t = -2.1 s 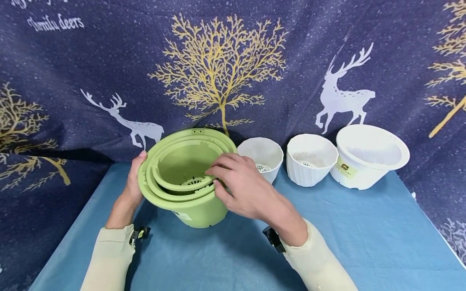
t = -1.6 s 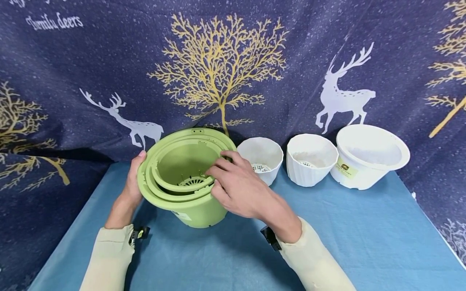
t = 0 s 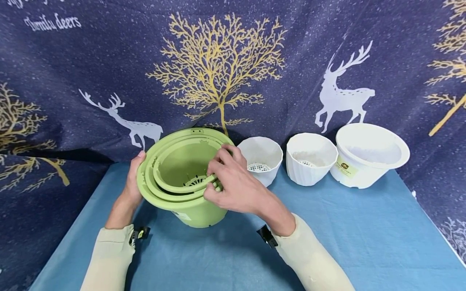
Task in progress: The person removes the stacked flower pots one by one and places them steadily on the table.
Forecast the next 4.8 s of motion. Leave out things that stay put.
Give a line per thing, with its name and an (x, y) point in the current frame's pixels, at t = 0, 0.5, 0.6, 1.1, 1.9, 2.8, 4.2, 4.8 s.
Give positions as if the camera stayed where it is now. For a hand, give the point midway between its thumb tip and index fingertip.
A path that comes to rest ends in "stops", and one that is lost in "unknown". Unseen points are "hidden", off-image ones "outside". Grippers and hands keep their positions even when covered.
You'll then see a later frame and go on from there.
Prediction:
small green flower pot: (189, 167) (190, 167) (190, 167) (189, 164) (188, 151) (195, 140) (212, 132) (229, 131)
right hand: (211, 185) (213, 186) (214, 186) (212, 184) (208, 174) (218, 166) (239, 160) (256, 151)

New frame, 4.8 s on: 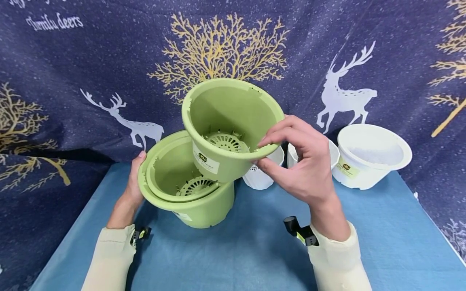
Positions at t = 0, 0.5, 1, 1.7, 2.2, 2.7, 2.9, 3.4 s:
small green flower pot: (231, 132) (240, 133) (240, 136) (239, 143) (240, 143) stops
right hand: (258, 152) (270, 150) (271, 151) (276, 156) stops

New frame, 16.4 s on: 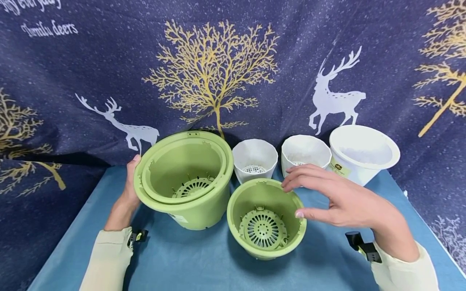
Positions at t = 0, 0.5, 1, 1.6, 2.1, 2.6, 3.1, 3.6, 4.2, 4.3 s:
right hand: (290, 206) (286, 209) (278, 209) (257, 206) (232, 195) (218, 193) (212, 193) (209, 191) stops

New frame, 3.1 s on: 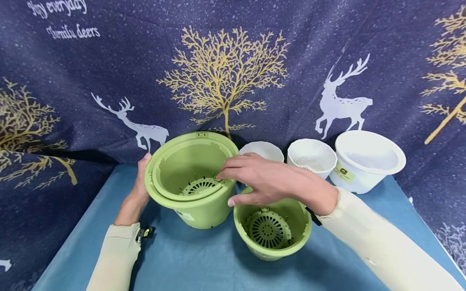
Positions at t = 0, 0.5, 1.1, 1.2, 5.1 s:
medium green flower pot: (193, 170) (193, 170) (192, 169) (192, 169) (184, 147)
right hand: (221, 192) (217, 190) (215, 190) (215, 191) (211, 160)

